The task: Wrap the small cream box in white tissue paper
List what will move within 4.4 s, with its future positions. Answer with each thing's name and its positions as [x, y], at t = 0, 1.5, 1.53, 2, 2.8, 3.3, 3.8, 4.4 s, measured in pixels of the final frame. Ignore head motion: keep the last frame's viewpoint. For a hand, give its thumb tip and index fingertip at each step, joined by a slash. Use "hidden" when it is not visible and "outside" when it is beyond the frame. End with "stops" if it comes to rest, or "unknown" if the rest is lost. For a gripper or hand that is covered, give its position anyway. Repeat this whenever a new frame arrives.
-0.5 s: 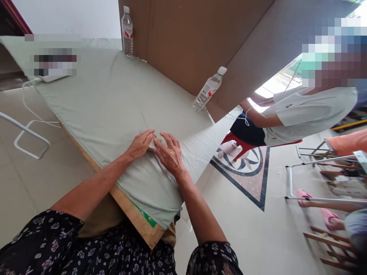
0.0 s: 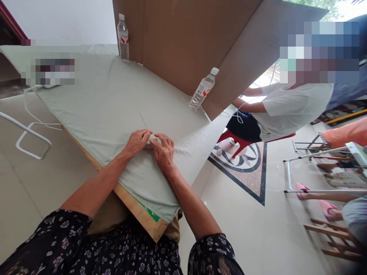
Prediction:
white tissue paper: [155, 141] [151, 141] [151, 141] [152, 144] [151, 140] [156, 135] stops
left hand: [149, 133]/[153, 135] [138, 129]/[140, 121] [138, 130]/[140, 122] [146, 135]/[148, 128] [149, 144]/[151, 127] [151, 145]/[152, 121] [151, 135]/[154, 130] [155, 138]/[151, 129]
right hand: [152, 144]/[149, 141] [163, 139]/[166, 131] [164, 139]/[167, 131] [148, 152]/[150, 141] [157, 142]/[154, 140] [162, 118]/[160, 120] [164, 101]/[163, 105] [161, 121]/[161, 127]

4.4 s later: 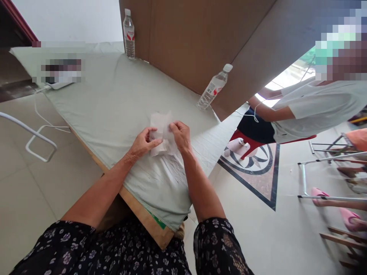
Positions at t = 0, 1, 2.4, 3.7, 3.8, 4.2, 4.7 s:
small cream box: hidden [161, 142] [198, 137] [199, 136] [192, 132] [160, 134] [160, 134]
left hand: [162, 140]/[158, 130] [142, 132]/[139, 123] [150, 140]/[154, 133] [153, 145]/[149, 126] [152, 145]/[148, 126] [150, 148]/[149, 128] [150, 149]/[149, 129]
right hand: [168, 122]/[168, 129] [180, 125]/[181, 130] [195, 137]/[201, 127] [194, 139]/[200, 132] [187, 137]/[192, 129] [161, 140]/[160, 129] [160, 141]/[160, 128]

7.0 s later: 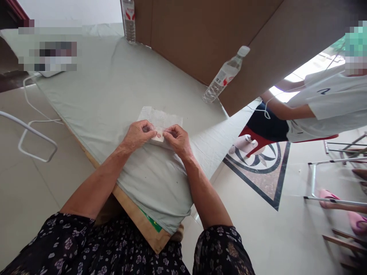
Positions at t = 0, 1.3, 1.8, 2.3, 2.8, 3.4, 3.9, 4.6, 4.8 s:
small cream box: [159, 136] hidden hidden hidden hidden hidden hidden hidden [164, 141]
left hand: [158, 132]/[152, 133] [144, 131]/[143, 127] [139, 130]/[129, 126] [142, 131]/[136, 134] [143, 132]/[138, 136] [142, 132]/[140, 132] [152, 131]/[152, 134] [156, 136]/[159, 132] [157, 138]/[159, 136]
right hand: [164, 133]/[166, 133] [156, 140]/[152, 136] [156, 140]/[152, 136] [156, 140]/[152, 136] [156, 140]/[152, 136] [156, 140]/[152, 137] [158, 141]/[152, 134] [170, 137]/[166, 136] [181, 141]/[184, 135]

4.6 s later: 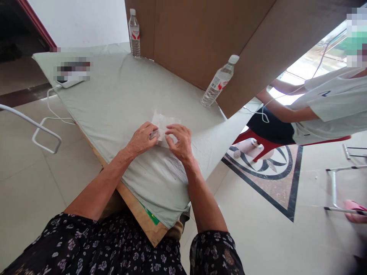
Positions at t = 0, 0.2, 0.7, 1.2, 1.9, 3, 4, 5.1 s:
right hand: [168, 136]/[165, 136] [179, 140]/[182, 135] [175, 138]/[183, 132] [178, 140]/[183, 143] [170, 137]/[173, 141] [163, 138]/[158, 142] [167, 131]/[163, 130] [159, 126]/[160, 130]

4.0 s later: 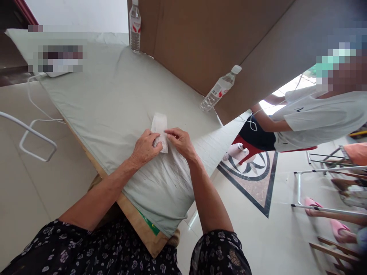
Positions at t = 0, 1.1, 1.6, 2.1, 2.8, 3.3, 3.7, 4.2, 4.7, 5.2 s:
white tissue paper: [160, 131] [162, 134] [161, 147] [160, 144] [160, 143] [157, 149] [158, 146] [159, 144] stops
left hand: [159, 142]/[161, 136] [157, 143]/[157, 134] [155, 145]/[156, 139] [160, 145]/[161, 136] [161, 146]/[157, 126] [160, 137]/[158, 140] [159, 145]/[163, 139] [162, 145]/[159, 131] stops
right hand: [168, 135]/[163, 133] [161, 130]/[161, 134] [158, 155]/[155, 141] [162, 138]/[159, 143] [159, 154]/[155, 140] [156, 152]/[155, 142] [160, 143]/[158, 140] [160, 141]/[165, 128] [166, 131]/[164, 129] [166, 136]/[166, 131]

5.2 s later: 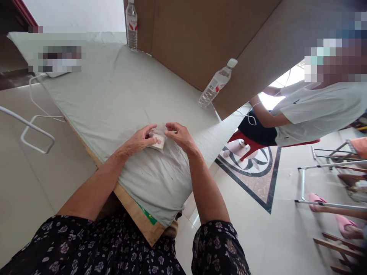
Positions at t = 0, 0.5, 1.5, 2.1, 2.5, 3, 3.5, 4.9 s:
left hand: [160, 141]/[158, 126] [160, 139]/[158, 126] [159, 138]/[157, 127] [156, 137]/[156, 127] [152, 137]/[151, 121] [151, 145]/[153, 122] stops
right hand: [163, 131]/[163, 127] [162, 122]/[164, 126] [160, 130]/[160, 132] [162, 145]/[159, 143] [161, 143]/[168, 124] [154, 146]/[159, 127] [162, 141]/[164, 129] [156, 145]/[162, 127]

